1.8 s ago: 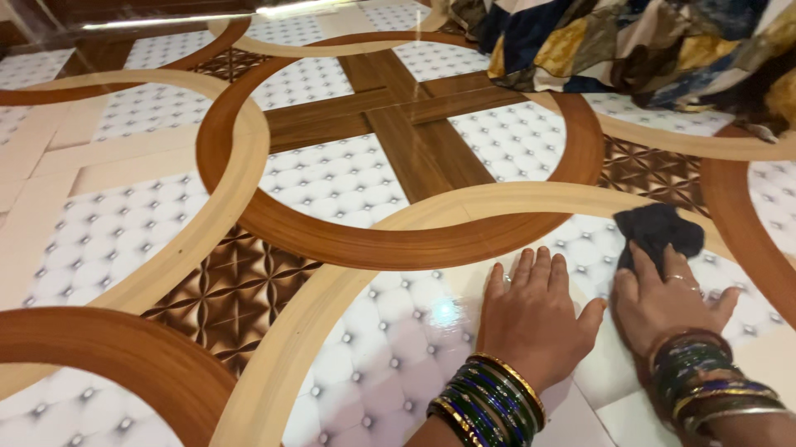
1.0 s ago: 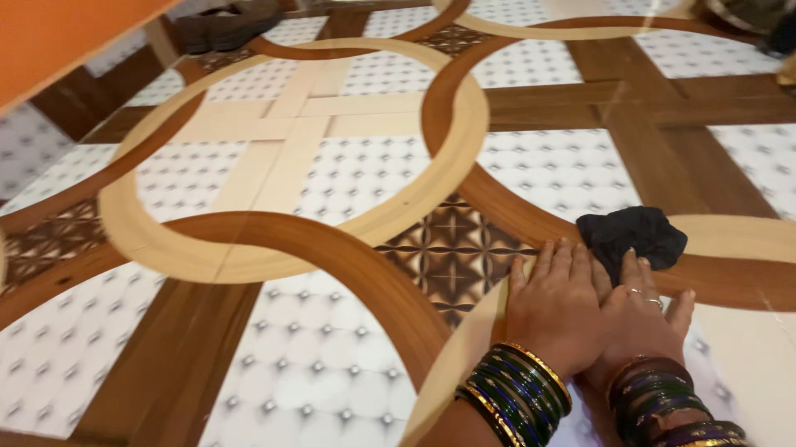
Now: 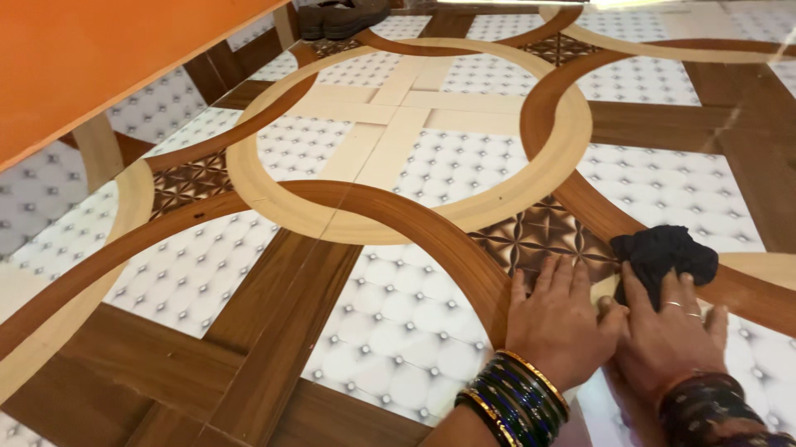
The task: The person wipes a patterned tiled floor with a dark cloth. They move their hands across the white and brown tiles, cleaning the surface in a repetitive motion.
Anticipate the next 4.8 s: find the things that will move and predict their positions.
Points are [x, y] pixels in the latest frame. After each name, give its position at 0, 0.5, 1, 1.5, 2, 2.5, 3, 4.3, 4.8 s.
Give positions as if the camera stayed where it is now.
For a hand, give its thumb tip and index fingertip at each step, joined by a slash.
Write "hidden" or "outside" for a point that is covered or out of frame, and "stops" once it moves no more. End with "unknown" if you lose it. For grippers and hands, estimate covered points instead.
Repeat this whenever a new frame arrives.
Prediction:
dark cloth: [662, 257] [479, 225] [493, 220] [492, 213] [349, 225] [510, 229] [414, 246] [422, 198] [330, 183]
left hand: [616, 303]/[577, 258] [489, 263]/[451, 234] [462, 266]/[424, 239] [439, 263]/[409, 237] [347, 257]/[317, 238] [434, 279]/[401, 247] [385, 283]/[357, 258] [341, 284]/[313, 255] [302, 273]/[272, 257]
right hand: [606, 310]/[631, 261] [461, 306]/[471, 247] [473, 265]/[481, 235] [455, 253]/[474, 223] [358, 291]/[357, 254] [481, 268]/[497, 240] [400, 311]/[410, 269] [408, 239]/[413, 207] [323, 233]/[327, 198]

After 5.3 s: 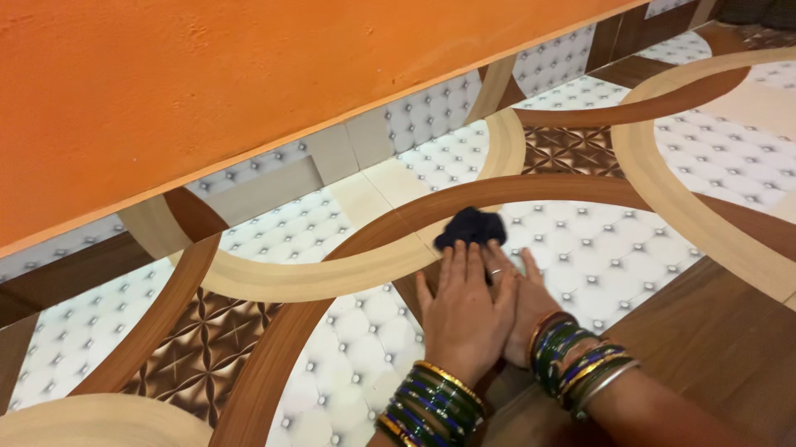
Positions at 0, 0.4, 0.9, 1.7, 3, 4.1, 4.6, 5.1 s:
dark cloth: [471, 230] [507, 220] [602, 181] [435, 213] [505, 263] [343, 348] [448, 313] [540, 341]
left hand: [512, 272]/[467, 245] [527, 287]/[482, 255] [543, 288]/[496, 254] [448, 278]/[413, 250] [427, 367]/[384, 325] [355, 408]/[317, 368] [409, 405]/[375, 354] [446, 404]/[409, 356]
right hand: [473, 326]/[456, 264] [514, 272]/[504, 239] [596, 224]/[591, 200] [425, 275]/[424, 229] [507, 318]/[502, 277] outside/[329, 378] [454, 396]/[441, 335] [485, 405]/[512, 348]

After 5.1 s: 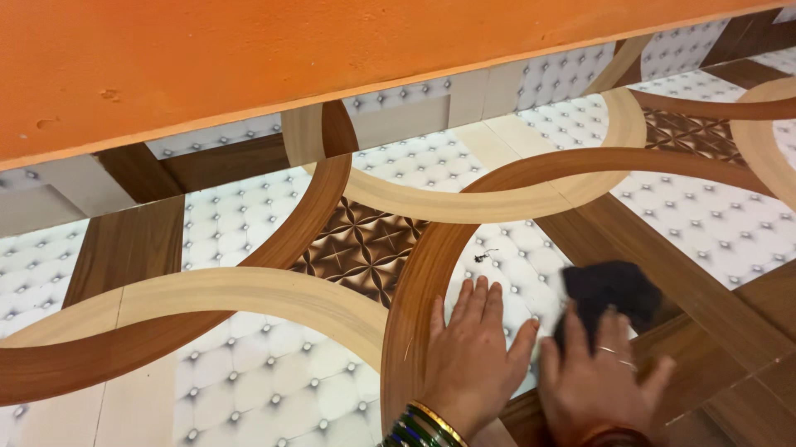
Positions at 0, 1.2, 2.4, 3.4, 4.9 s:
dark cloth: [609, 293] [590, 241] [742, 283] outside outside
left hand: [532, 323]/[490, 285] [624, 292]/[576, 249] [730, 340]/[669, 287] outside/[780, 379] outside
right hand: [547, 341]/[577, 298] [558, 330]/[570, 267] [712, 344]/[718, 301] outside outside

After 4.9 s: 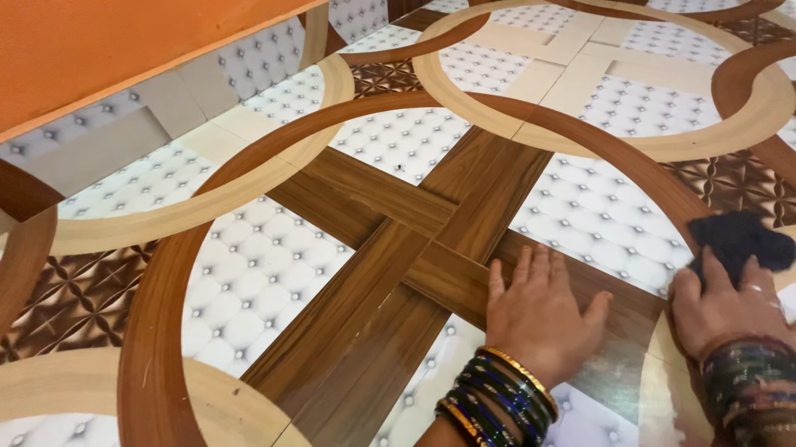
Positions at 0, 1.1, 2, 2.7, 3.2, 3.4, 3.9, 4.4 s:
dark cloth: [739, 243] [687, 257] [701, 314] [759, 251] outside outside outside [781, 362]
left hand: [605, 294]/[549, 247] [665, 317]/[601, 263] [687, 383]/[623, 311] [748, 338]/[676, 273] outside outside outside [717, 364]/[653, 296]
right hand: [684, 266]/[716, 242] [662, 323]/[665, 279] [620, 379]/[652, 320] [725, 319]/[724, 283] outside outside outside [680, 400]/[724, 334]

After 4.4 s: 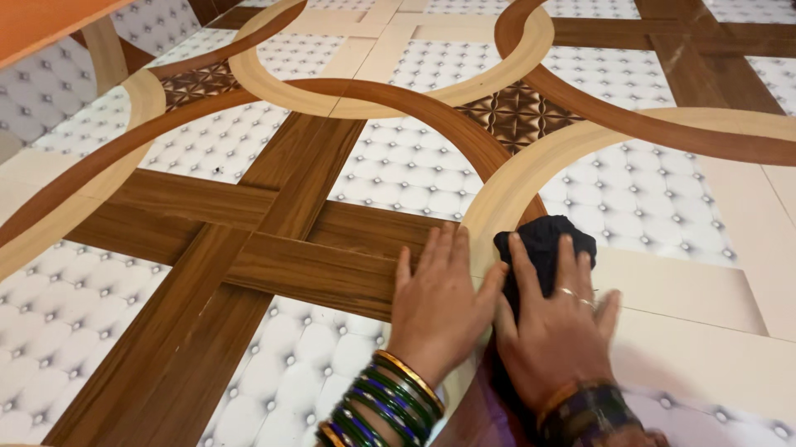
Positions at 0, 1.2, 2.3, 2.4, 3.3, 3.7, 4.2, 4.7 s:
dark cloth: [546, 247] outside [429, 191] [445, 178] [180, 311] [297, 253] [386, 245] [189, 319]
left hand: [500, 265]/[457, 227] [704, 309]/[638, 253] [386, 291]/[332, 255] [384, 294]/[329, 259] [181, 370]/[138, 351] [285, 317]/[239, 288] [304, 336]/[262, 302] [186, 409]/[146, 374]
right hand: [492, 305]/[510, 239] [724, 301]/[766, 266] [420, 233]/[409, 196] [434, 214]/[425, 183] [205, 425]/[165, 351] [311, 340]/[293, 286] [356, 305]/[366, 253] [216, 424]/[189, 350]

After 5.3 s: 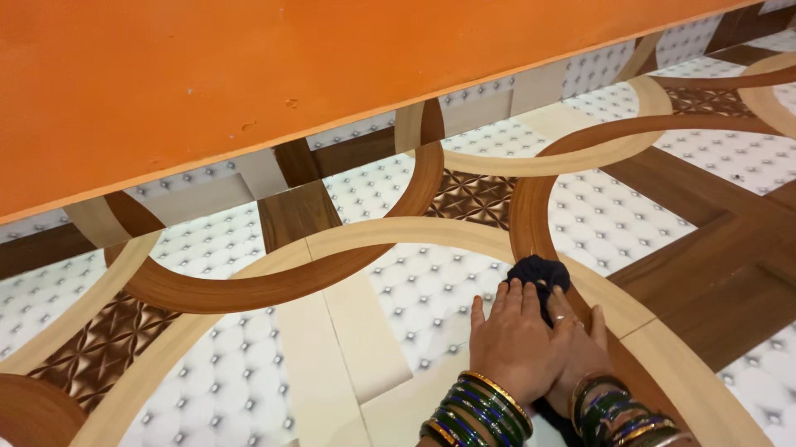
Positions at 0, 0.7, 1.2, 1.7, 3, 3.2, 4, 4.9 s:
dark cloth: [539, 277] [606, 250] [520, 226] [428, 233] [446, 221] [404, 214] [564, 159] [426, 173]
left hand: [568, 318]/[522, 283] [604, 295]/[560, 270] [530, 265]/[489, 242] [463, 263]/[422, 245] [453, 250]/[419, 234] [422, 239]/[387, 222] [518, 217]/[486, 198] [429, 213]/[397, 199]
right hand: [523, 368]/[526, 306] [588, 289]/[585, 255] [502, 294]/[502, 234] [448, 316]/[426, 255] [440, 279]/[440, 240] [415, 271]/[403, 233] [556, 186]/[551, 169] [408, 212]/[414, 184]

